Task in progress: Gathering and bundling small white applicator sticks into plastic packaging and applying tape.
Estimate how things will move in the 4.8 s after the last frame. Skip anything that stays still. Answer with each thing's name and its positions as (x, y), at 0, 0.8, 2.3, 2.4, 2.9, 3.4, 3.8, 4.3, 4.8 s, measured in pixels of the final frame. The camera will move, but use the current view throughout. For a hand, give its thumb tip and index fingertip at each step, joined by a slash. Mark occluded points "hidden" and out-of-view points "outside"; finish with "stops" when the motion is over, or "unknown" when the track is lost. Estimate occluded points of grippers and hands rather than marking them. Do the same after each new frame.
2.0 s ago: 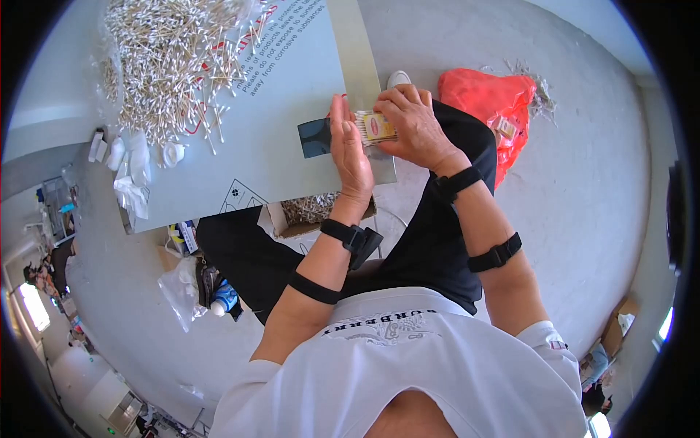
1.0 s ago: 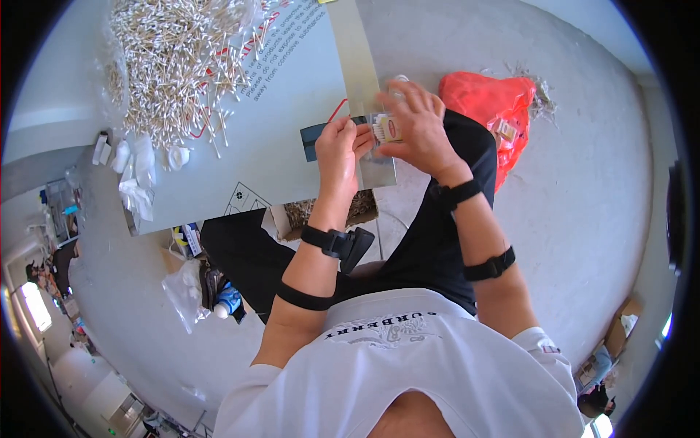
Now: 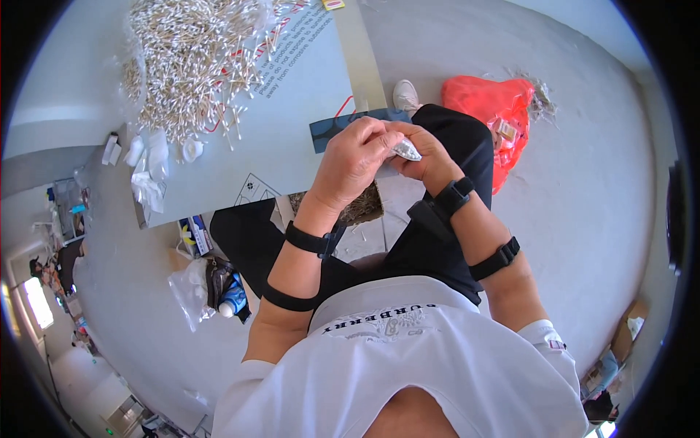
cotton swab pack with yellow label: (406, 149) (352, 140) (342, 140) (341, 144) (339, 146) (337, 147) (345, 144) (348, 143) (340, 143)
left hand: (391, 149)/(401, 134) (341, 149)/(344, 137) (332, 141)/(329, 141) (330, 146)/(327, 146) (322, 149)/(324, 144) (330, 146)/(328, 144) (330, 146)/(327, 145) (335, 144)/(334, 143) (320, 147)/(318, 146)
right hand: (386, 118)/(384, 124) (363, 147)/(355, 135) (354, 139)/(356, 136) (354, 143)/(358, 140) (355, 141)/(356, 137) (344, 141)/(350, 138) (360, 138)/(362, 136) stops

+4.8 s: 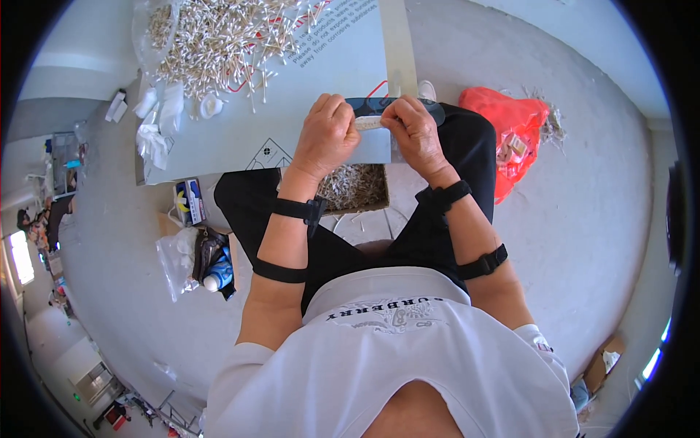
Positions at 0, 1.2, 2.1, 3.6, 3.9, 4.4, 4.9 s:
cotton swab pack with yellow label: (369, 123) (370, 122) (379, 134) (387, 154) (397, 135) (391, 148) (400, 158)
left hand: (348, 123)/(347, 121) (375, 130)/(367, 115) (361, 123)/(362, 123) (437, 191)/(432, 158) (411, 164)/(416, 115) (418, 174)/(429, 149) (429, 183)/(441, 159)
right hand: (386, 121)/(392, 119) (389, 118)/(394, 116) (396, 121)/(402, 119) (410, 175)/(413, 149) (420, 165)/(422, 136) (440, 172)/(435, 142) (435, 184)/(438, 158)

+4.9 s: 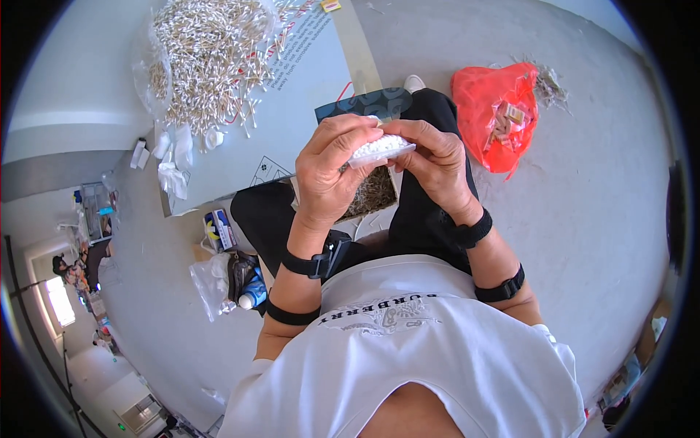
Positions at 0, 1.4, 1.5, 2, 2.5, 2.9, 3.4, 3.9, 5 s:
cotton swab pack with yellow label: (380, 148) (512, 112) stops
small empty clear plastic bag: hidden hidden hidden hidden hidden hidden (161, 178) (307, 172) (338, 155)
left hand: (382, 156)/(378, 129) (359, 131)/(362, 127) (351, 128)/(354, 124) (221, 144)/(223, 146) (221, 135)/(222, 135) (196, 157)/(188, 159) (168, 174)/(169, 177) (294, 173)/(294, 173) (342, 166)/(336, 173)
right hand: (391, 156)/(385, 131) (510, 126)/(509, 127) (509, 125)/(508, 125) (482, 68)/(477, 62) (366, 96)/(359, 94) (352, 117)/(347, 117) (352, 120)/(347, 120) (313, 170)/(290, 140) (335, 159)/(340, 167)

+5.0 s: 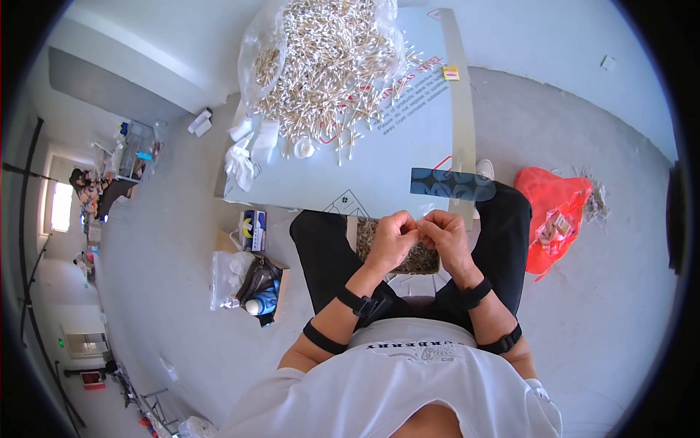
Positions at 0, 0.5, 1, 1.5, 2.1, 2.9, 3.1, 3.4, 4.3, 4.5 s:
small empty clear plastic bag: (422, 219) (424, 239) (426, 228) (490, 198) (510, 185) (484, 190) (488, 190) (481, 191) (488, 191) (488, 191)
left hand: (421, 229)/(413, 233) (421, 232)/(413, 236) (418, 216)/(418, 215) (467, 194)/(470, 191) (490, 176)/(491, 172) (461, 174)/(461, 175) (467, 174)/(469, 171) (445, 168)/(446, 157) (355, 134)/(355, 130) (356, 133)/(355, 131)
right hand: (420, 221)/(421, 230) (423, 228)/(424, 235) (432, 223)/(433, 230) (478, 208)/(473, 213) (495, 195)/(493, 198) (462, 200)/(464, 204) (463, 199)/(465, 204) (474, 206)/(475, 211) (399, 167)/(393, 145) (416, 175)/(408, 158)

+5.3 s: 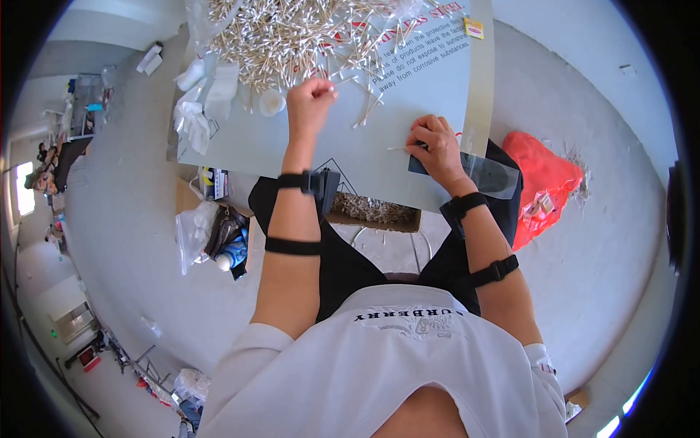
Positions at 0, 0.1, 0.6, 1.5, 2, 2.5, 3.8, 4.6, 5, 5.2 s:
small bunch of cotton swabs: hidden hidden (388, 115) (391, 124) (386, 120) (395, 121) (410, 123) stops
wooden cotton swab: (406, 149) (404, 144) (396, 137) (400, 142) (397, 143) (399, 144) hidden (417, 166) stops
wooden cotton swab: hidden hidden hidden hidden hidden hidden hidden (400, 74) (406, 87) (407, 95)
left hand: (337, 92)/(333, 90) (355, 124)/(351, 121) (376, 119)/(375, 113) (379, 109)/(381, 102) (374, 126)/(373, 115) (382, 116)/(382, 113) (359, 88)/(359, 57) (368, 80)/(362, 50) (370, 67)/(380, 49) (360, 70)/(371, 54)
right hand: (412, 149)/(416, 145) (411, 146)/(414, 142) (404, 140)/(409, 132) (410, 145)/(412, 133) (409, 144)/(411, 141) (414, 144)/(417, 127) (389, 96)/(407, 77) (419, 84)/(421, 86) (426, 96)/(429, 97) (427, 102)/(432, 101)

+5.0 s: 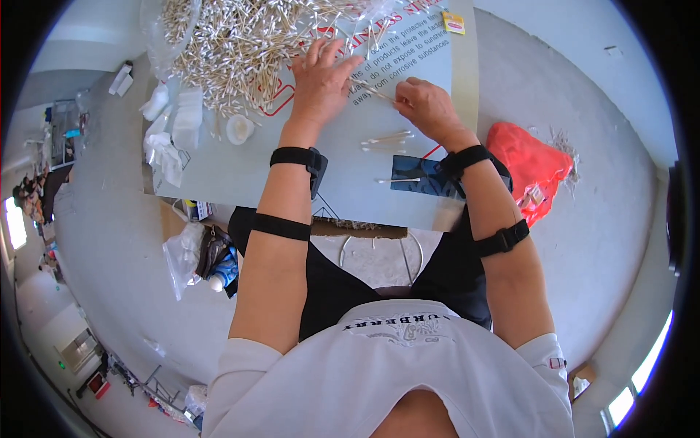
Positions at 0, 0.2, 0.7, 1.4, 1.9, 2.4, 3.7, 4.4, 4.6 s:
small bunch of cotton swabs: (387, 138) (387, 138) (387, 138) (387, 138) (390, 137) (389, 141) (391, 158) stops
wooden cotton swab: (398, 181) (398, 181) (398, 181) (399, 179) (389, 172) (386, 173) (392, 174) stops
wooden cotton swab: (380, 94) (381, 103) (390, 117) (398, 119) stops
left hand: (339, 75)/(348, 54) (328, 79)/(338, 61) (349, 97)/(354, 89) (358, 114)/(362, 105) (369, 137)/(371, 133) (369, 138)/(371, 135) (340, 104)/(344, 102) (348, 93)/(350, 91) (355, 82)/(360, 78)
right hand: (402, 101)/(405, 101) (404, 108)/(409, 106) (406, 117)/(412, 112) (422, 177)/(427, 166) (405, 174)/(408, 164) (402, 172)/(402, 149) (408, 97)/(408, 94) (410, 87)/(409, 76) (406, 80)/(404, 64)

